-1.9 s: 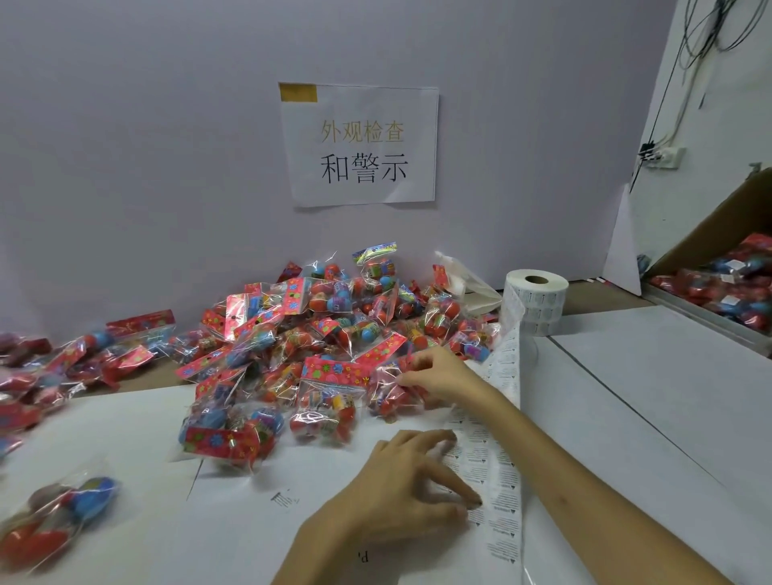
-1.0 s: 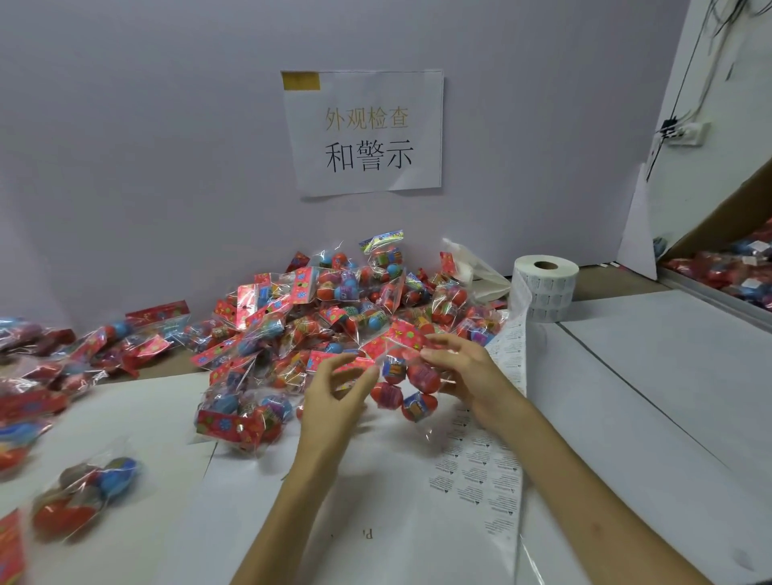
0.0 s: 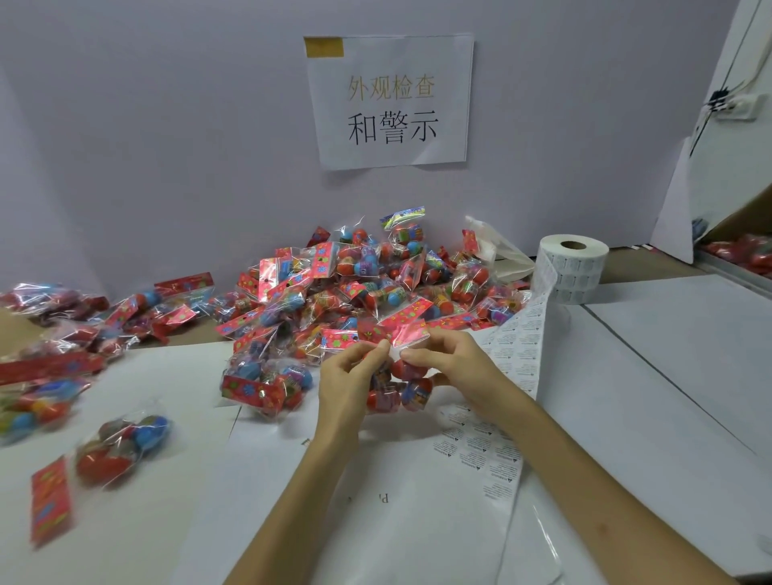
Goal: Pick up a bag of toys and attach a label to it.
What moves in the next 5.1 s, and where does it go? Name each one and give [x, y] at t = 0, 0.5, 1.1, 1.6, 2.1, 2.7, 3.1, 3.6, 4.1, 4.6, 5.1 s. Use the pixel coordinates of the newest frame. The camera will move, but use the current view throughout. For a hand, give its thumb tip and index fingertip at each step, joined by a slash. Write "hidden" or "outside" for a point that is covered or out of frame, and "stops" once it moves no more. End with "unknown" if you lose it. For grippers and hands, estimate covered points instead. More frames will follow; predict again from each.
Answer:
clear bag of red and blue toys with red header: [398, 372] [406, 357] [371, 336] [367, 337] [385, 366] [383, 352] stops
long white strip of warning labels: [480, 437] [480, 437] [480, 437] [480, 437] [479, 428] [471, 397] [461, 399] [424, 401] [420, 419] [408, 422] [425, 417]
small white warning label: hidden hidden hidden hidden hidden [438, 386] [427, 386] [422, 381] [416, 376] [411, 370] [419, 362]
left hand: [388, 341]/[395, 358] [377, 328]/[385, 336] [407, 351]/[385, 327] [382, 342]/[372, 341] [375, 353]/[334, 315] [423, 347]/[420, 356] [438, 402]/[443, 391] [420, 389]/[426, 378] [422, 379]/[429, 379] [419, 383]/[432, 372] [426, 389]/[432, 372]
right hand: [400, 354]/[401, 354] [414, 336]/[419, 344] [416, 327]/[400, 321] [473, 315]/[470, 307] [492, 331]/[522, 309] [494, 307]/[483, 305] [501, 309]/[523, 291] [434, 333]/[431, 336] [417, 369]/[414, 362] [413, 378]/[414, 366] [426, 358]/[420, 359]

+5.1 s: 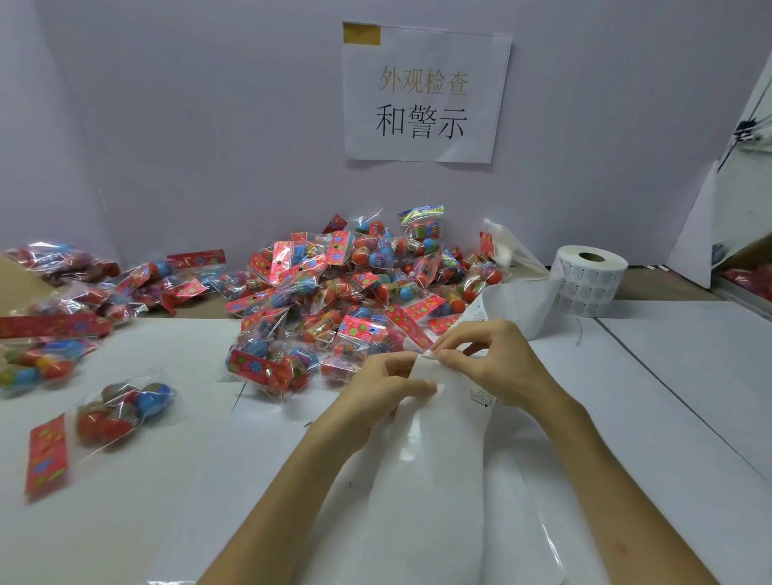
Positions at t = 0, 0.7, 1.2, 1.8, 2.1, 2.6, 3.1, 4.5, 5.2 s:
clear bag of red and blue toys with red header: [401, 338] [401, 338] [401, 338] [401, 338] [401, 341] [402, 346] [402, 352] [360, 307] [356, 307]
long white strip of warning labels: [449, 400] [479, 429] stops
small white warning label: [431, 356] [446, 345] [423, 344] [417, 347] [415, 335] [422, 333] [430, 320] [408, 307] [400, 310]
left hand: [435, 384]/[442, 367] [432, 364]/[444, 369] [424, 345]/[437, 337] [409, 346]/[432, 334] [406, 341]/[428, 319] [422, 337]/[436, 312] [363, 329]/[372, 301] [386, 323]/[385, 316] [382, 321]/[383, 316]
right hand: [437, 352]/[432, 353] [448, 328]/[443, 332] [421, 349]/[421, 327] [413, 368]/[416, 327] [428, 339]/[428, 320] [426, 340]/[426, 323] [429, 332]/[427, 318] [440, 325]/[412, 312] [427, 333]/[405, 314]

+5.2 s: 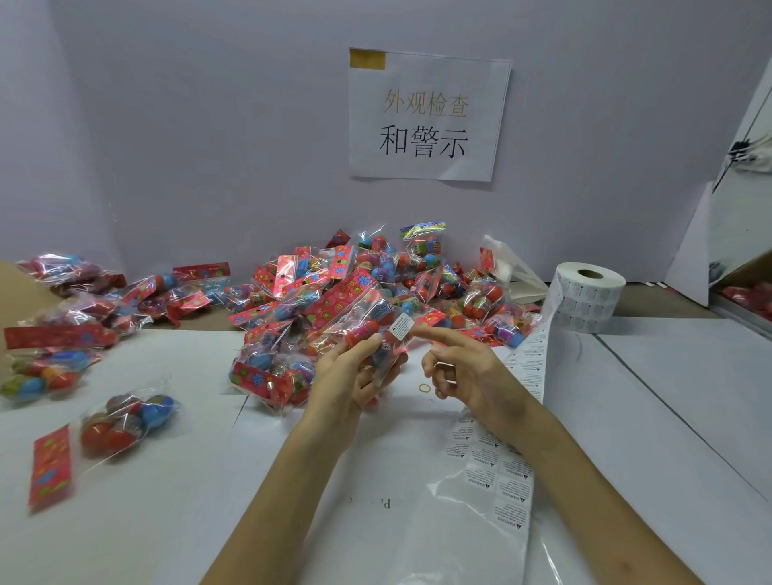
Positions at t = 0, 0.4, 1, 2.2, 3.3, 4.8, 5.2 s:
clear bag of red and blue toys with red header: [359, 323] [357, 324] [398, 326] [388, 332] stops
small white warning label: [402, 326] [400, 325] [431, 351] [411, 357] [418, 363] [414, 361] [418, 372]
left hand: [384, 336]/[385, 331] [385, 337]/[384, 332] [411, 348]/[414, 335] [399, 344]/[380, 337] [421, 383]/[394, 340] [410, 350]/[397, 338] [408, 350]/[394, 341]
right hand: [429, 348]/[406, 329] [426, 350]/[405, 327] [419, 347]/[417, 328] [409, 357]/[404, 351] [422, 347]/[416, 359] [412, 359]/[401, 355] [409, 355]/[399, 353]

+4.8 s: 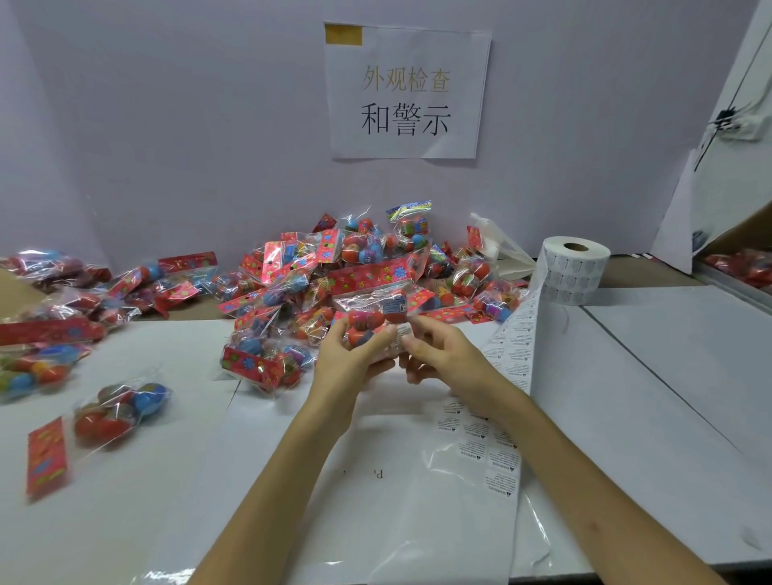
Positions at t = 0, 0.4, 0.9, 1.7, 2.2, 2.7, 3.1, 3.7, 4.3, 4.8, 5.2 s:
clear bag of red and blue toys with red header: [373, 312] [378, 315] [399, 327] [402, 337] [402, 321] [418, 323] [411, 336] hidden hidden hidden hidden
small white warning label: [402, 338] [407, 349] [413, 363] [409, 378] hidden hidden hidden hidden hidden hidden hidden
left hand: [397, 327]/[384, 317] [396, 327]/[382, 319] [405, 350]/[397, 339] [399, 330]/[405, 340] [410, 330]/[405, 311] [403, 337]/[381, 276] [363, 311]/[347, 287] [353, 303]/[348, 292] [356, 312]/[363, 308] [365, 327]/[366, 319] [363, 332]/[362, 319]
right hand: [400, 336]/[390, 333] [396, 333]/[387, 331] [410, 318]/[402, 330] [411, 331]/[409, 334] [435, 298]/[419, 317] [438, 309]/[427, 295] [433, 325]/[416, 312] [632, 253]/[633, 252] [481, 298]/[474, 276] [379, 377]/[374, 345] [388, 363]/[389, 362]

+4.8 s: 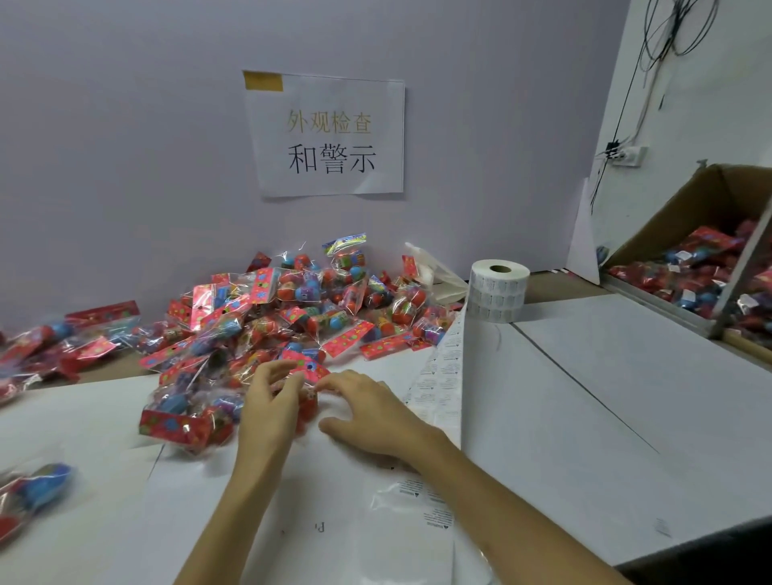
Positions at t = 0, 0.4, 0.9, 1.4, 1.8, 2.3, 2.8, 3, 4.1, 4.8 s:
clear bag of colourful toys with red header: [302, 388] [310, 396] [315, 375] [314, 354] [324, 368] [325, 382] [324, 384] [314, 371] [331, 366] [309, 388]
long white strip of warning labels: [416, 480] [416, 480] [416, 480] [416, 480] [416, 480] [416, 480] [416, 480] [416, 480] [416, 480] [427, 450]
left hand: [301, 368]/[302, 360] [300, 374]/[297, 361] [301, 368]/[300, 371] [321, 385]/[314, 367] [321, 362]/[328, 370] [319, 377]/[327, 380] [330, 371]/[326, 388] [317, 360]/[313, 363] [334, 374]/[324, 363] [311, 384]/[275, 351]
right hand: [320, 419]/[314, 385] [329, 402]/[330, 402] [352, 350]/[349, 352] [337, 346]/[333, 358] [338, 355]/[345, 366] [338, 372]/[341, 371] [333, 367]/[336, 376] [334, 362]/[326, 361] [347, 348]/[343, 359] [438, 338]/[476, 310]

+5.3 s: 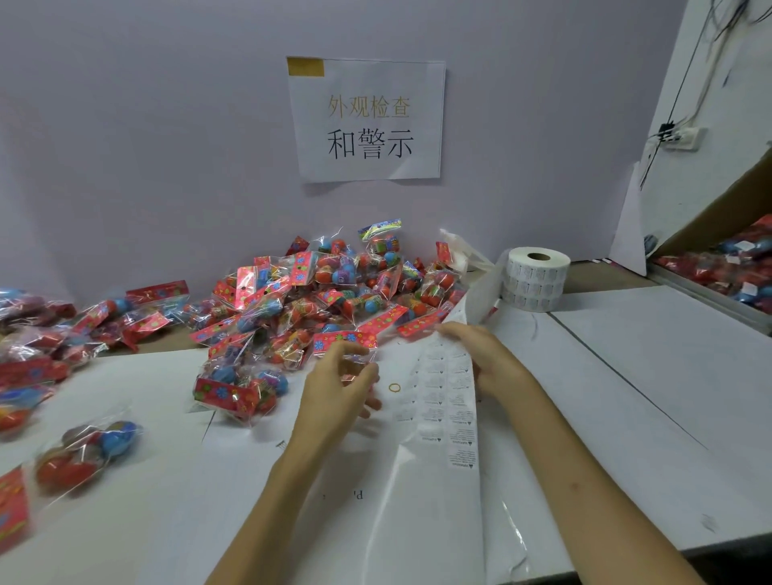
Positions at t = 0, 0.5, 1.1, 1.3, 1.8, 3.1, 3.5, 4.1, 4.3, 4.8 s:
long white strip of warning labels: [439, 416] [435, 390] [415, 397] [412, 402] [405, 423] [409, 421] [410, 422] [408, 414] [410, 419] [412, 411]
left hand: [371, 362]/[367, 352] [422, 424]/[425, 419] [401, 428]/[409, 410] [397, 426]/[404, 412] [398, 428]/[395, 420] [401, 417]/[403, 415] [399, 411]/[402, 413] [393, 399]/[391, 379] [387, 405]/[389, 375] [387, 399]/[383, 362]
right hand: [433, 330]/[432, 339] [458, 307]/[441, 303] [425, 324]/[419, 322] [404, 352]/[399, 348] [396, 412]/[395, 396] [396, 402]/[396, 396] [400, 400]/[400, 397] [394, 383]/[408, 386] [389, 408]/[404, 394] [423, 359]/[427, 358]

